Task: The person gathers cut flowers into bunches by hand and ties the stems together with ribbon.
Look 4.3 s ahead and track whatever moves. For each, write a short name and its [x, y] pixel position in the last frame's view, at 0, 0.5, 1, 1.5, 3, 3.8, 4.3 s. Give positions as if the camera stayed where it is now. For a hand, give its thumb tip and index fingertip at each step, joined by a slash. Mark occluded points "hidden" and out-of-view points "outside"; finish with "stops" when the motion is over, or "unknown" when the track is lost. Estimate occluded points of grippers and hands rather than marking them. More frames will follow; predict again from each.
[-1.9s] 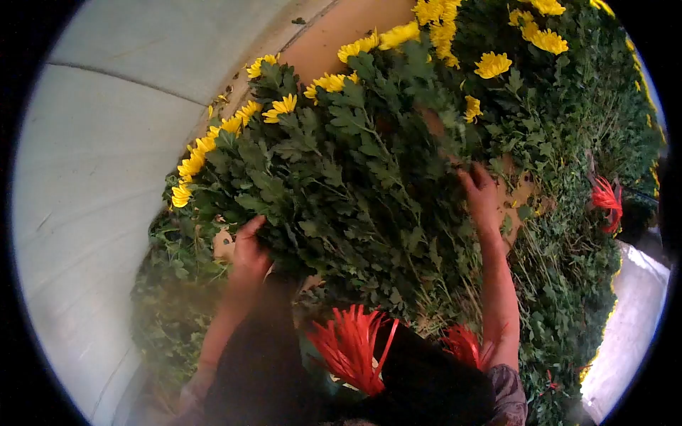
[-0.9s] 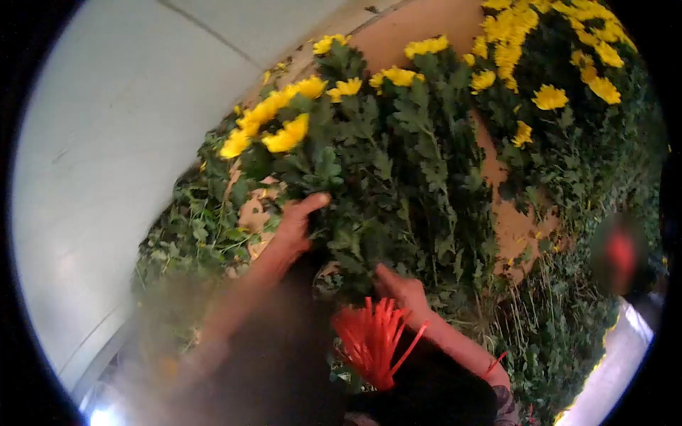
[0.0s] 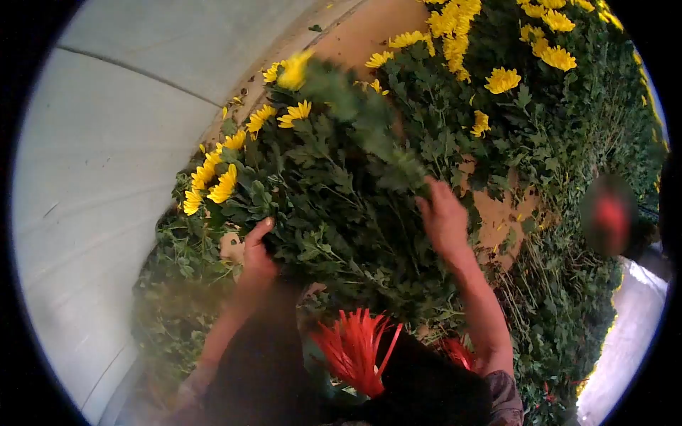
right hand: [419, 200]/[428, 177] [425, 177]/[439, 156] [440, 180]/[451, 156] [434, 180]/[433, 155] [349, 270]/[324, 245] [417, 175]/[421, 164] [492, 144]/[500, 130]

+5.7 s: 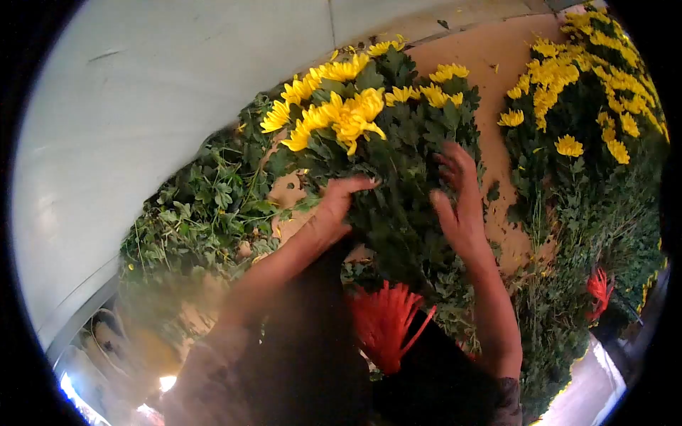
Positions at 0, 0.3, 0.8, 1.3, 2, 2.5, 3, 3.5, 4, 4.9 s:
large bunch of yellow chrysanthemums: [373, 192] [372, 194] [357, 200] [347, 218] [349, 215] [341, 214] [342, 218] [348, 206] [371, 186] [388, 154]
left hand: [379, 204]/[387, 182] [371, 175]/[381, 170] [365, 182]/[362, 169] [324, 191]/[334, 180] [332, 187]/[337, 178] [318, 193]/[327, 184] [322, 194]/[328, 183] [326, 188]/[331, 182] [364, 157]/[368, 157] [388, 157]/[394, 156]
right hand: [436, 186]/[450, 149] [436, 241]/[435, 212] [416, 260]/[417, 230] [485, 232]/[484, 238] [467, 200]/[480, 189] [510, 189]/[518, 179] [438, 215]/[446, 192] [452, 186]/[460, 169] [458, 205]/[464, 180] [450, 231]/[456, 207]

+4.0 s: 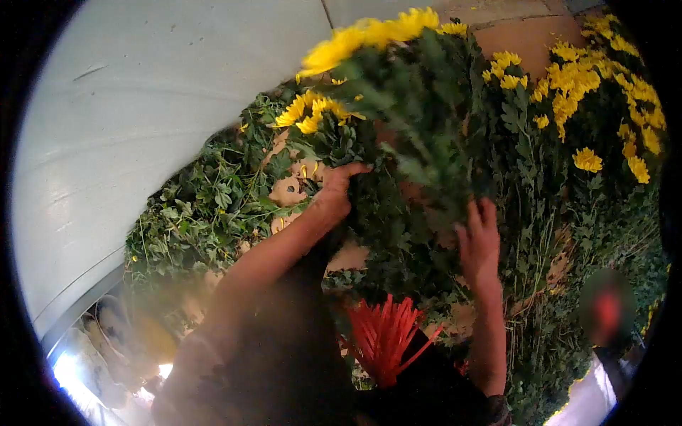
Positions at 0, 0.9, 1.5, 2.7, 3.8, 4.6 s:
large bunch of yellow chrysanthemums: [371, 194] [385, 163] hidden [331, 415] [177, 416] outside
left hand: [364, 164]/[369, 163] [384, 166]/[392, 165] unknown
right hand: [462, 221]/[470, 194] [451, 247]/[461, 221] outside/[588, 411] outside outside outside

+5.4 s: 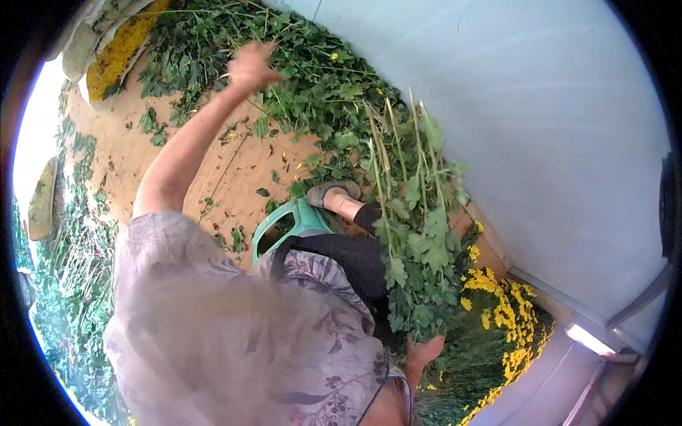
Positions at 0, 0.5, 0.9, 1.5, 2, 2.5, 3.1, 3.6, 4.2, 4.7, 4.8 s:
large bunch of yellow chrysanthemums: [422, 272] [423, 274] [423, 269] [421, 285] [429, 283] [411, 281] [424, 305] [425, 324] [471, 297] stops
left hand: [281, 79]/[272, 42] [345, 103]/[350, 68] [385, 109]/[390, 100] [378, 73]/[373, 77] [416, 84]/[408, 100] [417, 77]/[428, 63] [474, 235]/[503, 220] [417, 310]/[457, 306] [446, 301]/[460, 292] stops
right hand: [417, 334]/[435, 331] [410, 336]/[435, 334] [410, 334]/[439, 332] [420, 338]/[433, 331] [424, 341]/[436, 335] [424, 341]/[438, 333] [427, 330]/[443, 321] [430, 321]/[439, 319] [378, 358]/[376, 352] [403, 341]/[400, 334] [403, 340]/[401, 334]

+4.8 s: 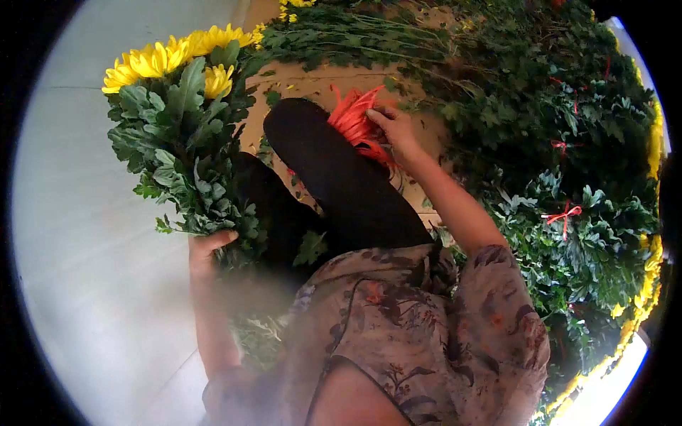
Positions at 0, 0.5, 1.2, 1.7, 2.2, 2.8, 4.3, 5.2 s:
large bunch of yellow chrysanthemums: [202, 194] [191, 223] [293, 185] [288, 182] [290, 158] [282, 165] [292, 190] [293, 190]
red ribbon strip: [368, 111] outside [201, 186] [227, 173] [229, 167] [216, 184] [239, 199] [245, 206]
left hand: [225, 236]/[218, 199] [195, 258]/[202, 224] [274, 194]/[265, 180] [258, 185]/[254, 183] [255, 184]/[255, 181] [216, 185]/[227, 196] [212, 189]/[224, 202] [247, 211]/[239, 209]
right hand: [370, 113]/[368, 114] [467, 9]/[455, 5] [211, 199]/[202, 197] [224, 168]/[219, 170] [236, 165]/[241, 158] [239, 201]/[243, 188] [267, 214]/[266, 211] [261, 217]/[257, 213]

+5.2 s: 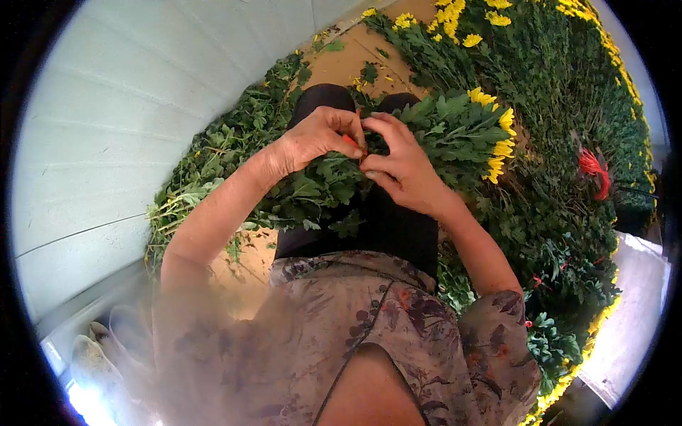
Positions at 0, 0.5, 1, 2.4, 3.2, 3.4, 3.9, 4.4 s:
large bunch of yellow chrysanthemums: [346, 160] [349, 155] [349, 158] [550, 148] [528, 253] [528, 253] hidden hidden
red ribbon strip: [357, 147] [367, 160] [363, 152] [559, 188] [534, 269] [534, 269] hidden hidden
small bunch of yellow chrysanthemums: hidden hidden hidden hidden [429, 76] [429, 76] [429, 76] [376, 76]
left hand: [360, 154]/[354, 146] [358, 138]/[363, 134] [356, 146]/[364, 137] [311, 172]/[315, 153] [223, 163]/[225, 151] [278, 117]/[282, 112] [385, 47]/[387, 54] [386, 76]/[379, 83]
right hand: [372, 171]/[372, 166] [383, 140]/[380, 122] [378, 143]/[381, 135] [576, 188]/[577, 165] [520, 242]/[529, 220] [478, 160]/[474, 141] [434, 99]/[441, 93] [449, 68]/[453, 67]

